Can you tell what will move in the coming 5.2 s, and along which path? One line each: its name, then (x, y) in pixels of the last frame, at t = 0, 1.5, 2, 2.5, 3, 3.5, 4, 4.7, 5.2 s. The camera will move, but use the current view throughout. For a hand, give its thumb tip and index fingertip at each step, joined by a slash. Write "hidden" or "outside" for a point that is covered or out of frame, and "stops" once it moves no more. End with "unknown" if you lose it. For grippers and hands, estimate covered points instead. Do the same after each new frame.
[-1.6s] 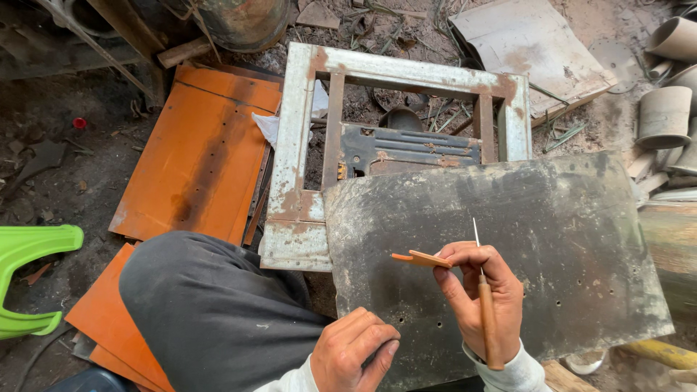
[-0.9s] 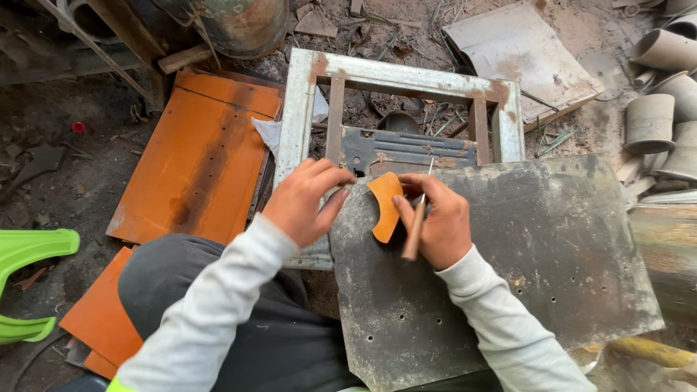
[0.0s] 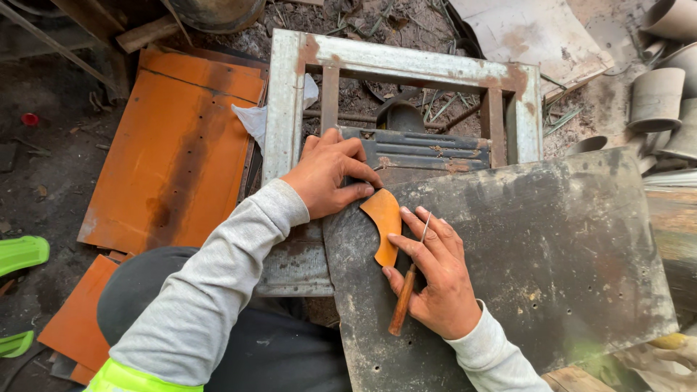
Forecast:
left hand: (370, 194)/(378, 187) (371, 195)/(379, 188) (370, 197)/(378, 188) (370, 195)/(376, 189) (370, 196)/(375, 188) (370, 196)/(376, 188) (371, 194)/(377, 188) (372, 195)/(377, 187) (364, 212)/(380, 188)

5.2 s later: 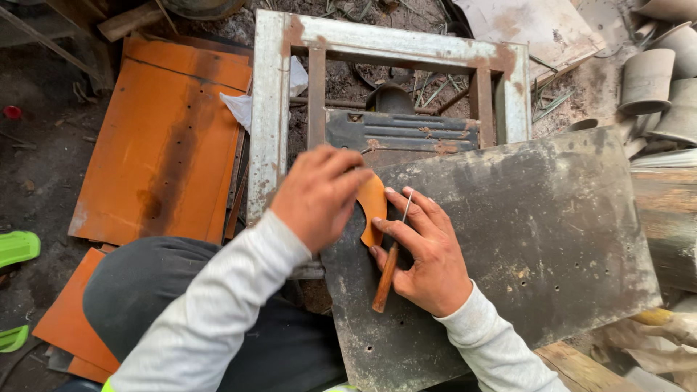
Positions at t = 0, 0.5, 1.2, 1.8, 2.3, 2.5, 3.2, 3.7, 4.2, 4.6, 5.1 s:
curved orange template piece: (375, 207) (367, 206) (371, 201) (370, 201) (370, 203) (372, 205) (372, 204) (371, 202) (359, 184) (348, 179) (347, 178)
wooden-handled scribing awl: (390, 259) (461, 199) (425, 165) (423, 168) (429, 225) (414, 282) (410, 293) (412, 299) (440, 140) (381, 122) (377, 125)
left hand: (351, 197)/(367, 172) (362, 247)/(359, 206) (361, 245)/(362, 201) (362, 244)/(363, 201) (363, 245)/(365, 199) (364, 244)/(364, 201) (358, 228)/(364, 216) (353, 227)/(367, 212) (373, 230)/(370, 217) (383, 230)/(380, 214) (382, 226)/(380, 210)
right hand: (375, 252)/(376, 223) (420, 191)/(404, 184) (386, 168)/(383, 160) (382, 168)/(379, 164) (395, 201)/(395, 201) (391, 247)/(390, 246) (376, 266)/(374, 259) (386, 265)/(387, 259) (402, 155)/(396, 150) (353, 154)/(356, 157) (351, 154)/(355, 156)

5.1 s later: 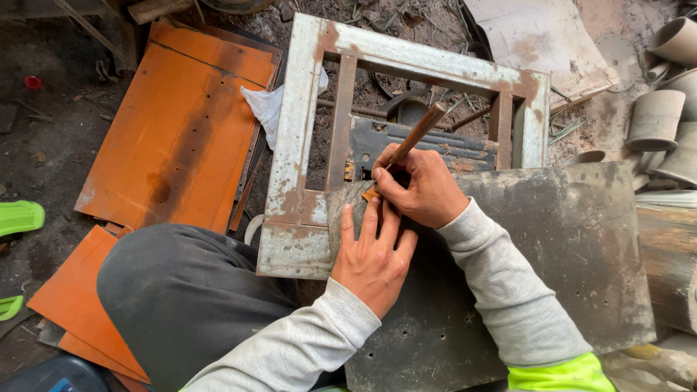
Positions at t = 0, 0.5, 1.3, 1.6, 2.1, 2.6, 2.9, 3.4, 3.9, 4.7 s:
curved orange template piece: (370, 195) (388, 212) (381, 214) (386, 233) (382, 205) (383, 222) (358, 241) (310, 225) (418, 225) (425, 215)
wooden-handled scribing awl: (407, 146) (484, 161) (407, 192) (392, 183) (391, 255) (503, 221) (497, 241) (479, 270) (448, 269) (441, 276)
left hand: (402, 247)/(401, 231) (389, 257)/(390, 224) (386, 254)/(364, 192) (388, 257)/(358, 188) (387, 261)/(358, 192) (394, 261)/(366, 207) (355, 267)/(353, 222) (284, 230)/(286, 220) (334, 195)/(340, 179) (317, 189)/(320, 175)
right hand: (377, 172)/(380, 174) (440, 183)/(439, 184) (384, 222)/(386, 218) (372, 201)/(372, 192) (377, 244)/(376, 236) (458, 217)/(449, 220) (462, 230)/(451, 230) (461, 236)/(449, 227) (423, 241)/(434, 218) (419, 256)/(433, 237)

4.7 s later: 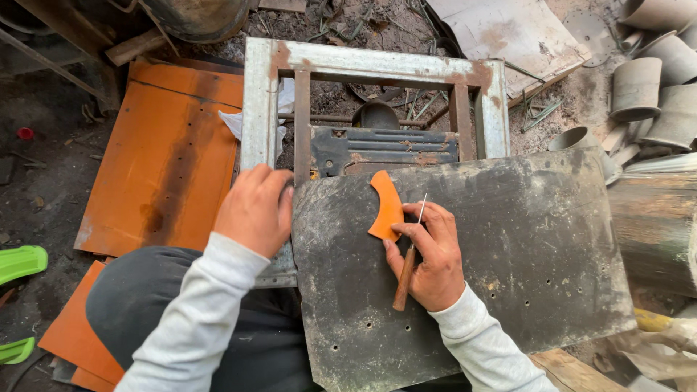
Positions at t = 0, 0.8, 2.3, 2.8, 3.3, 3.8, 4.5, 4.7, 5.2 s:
wooden-handled scribing awl: (409, 259) (396, 252) stops
left hand: (287, 191)/(289, 179) (361, 182)/(372, 173) (367, 174)/(370, 173) (369, 177)/(373, 173) (367, 177)/(373, 173) (368, 176)/(374, 172) (369, 176)/(373, 171) (369, 174)/(373, 170) (360, 207)/(370, 180)
right hand: (389, 243)/(397, 224) (376, 243)/(377, 214) (378, 241)/(382, 212) (379, 240)/(381, 214) stops

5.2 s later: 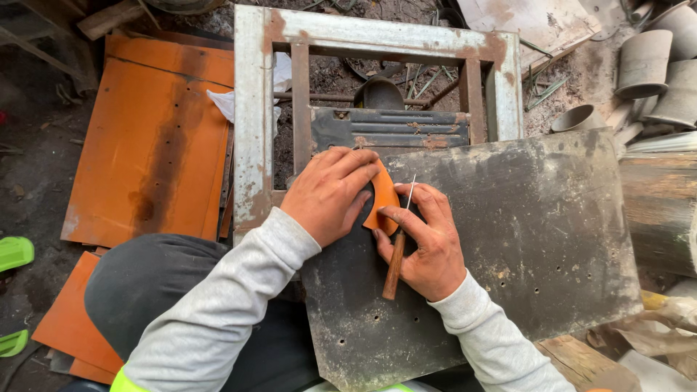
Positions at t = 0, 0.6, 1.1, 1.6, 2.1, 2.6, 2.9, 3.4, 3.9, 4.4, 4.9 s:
wooden-handled scribing awl: (399, 244) (400, 243) (401, 243) (401, 242) (451, 196) (437, 174) (438, 172) (424, 187) (436, 241) (443, 297) (416, 280)
left hand: (363, 197)/(374, 167) (363, 175)/(377, 165) (363, 174)/(376, 163) (374, 225)/(376, 165) (373, 229)/(374, 173) (375, 232)/(376, 173) (376, 233)/(377, 174) (375, 232)/(376, 180) (377, 234)/(378, 185) (378, 233)/(382, 188) (370, 214)/(379, 200)
right hand: (379, 234)/(385, 210) (378, 234)/(384, 210) (378, 234)/(383, 209) (388, 234)/(385, 204) (422, 180)/(415, 172) (408, 162)/(401, 158) (407, 161)/(399, 159) (398, 164)/(396, 162) (417, 212)/(413, 209) (418, 271)/(407, 266) (390, 254)/(384, 247)

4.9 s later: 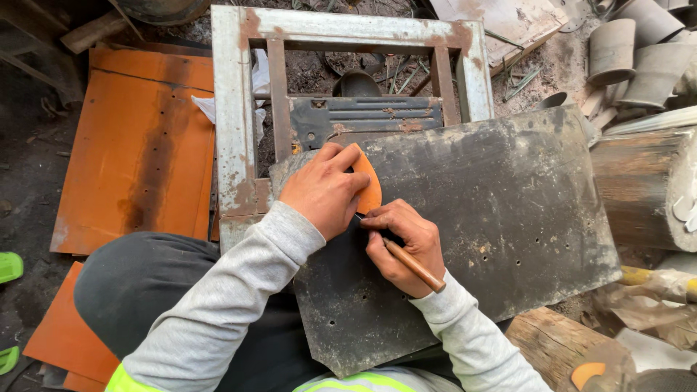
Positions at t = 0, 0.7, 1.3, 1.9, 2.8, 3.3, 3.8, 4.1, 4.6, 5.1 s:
curved orange template piece: (368, 181) (364, 177) (351, 153) (359, 162) (372, 175) (361, 167) (356, 171) (365, 187) (364, 174) (298, 190)
wooden-handled scribing awl: (401, 254) (449, 239) (372, 93) (356, 89) (453, 105) (388, 159) (380, 146) (371, 140) (449, 188) (434, 191)
left hand: (354, 198)/(362, 184) (348, 198)/(360, 180) (381, 200)/(376, 184) (383, 198)/(378, 180) (374, 212)/(371, 177) (368, 212)/(343, 147) (372, 211)/(341, 142) (374, 209)/(339, 142) (377, 210)/(362, 173) (300, 226)/(284, 200)
right hand: (375, 232)/(369, 225) (415, 214)/(409, 211) (351, 125)/(352, 126) (343, 128)/(345, 125) (418, 129)/(416, 131) (363, 185)/(361, 185) (359, 178)/(358, 173) (354, 158)/(360, 150) (417, 179)/(408, 171) (401, 181)/(394, 174)

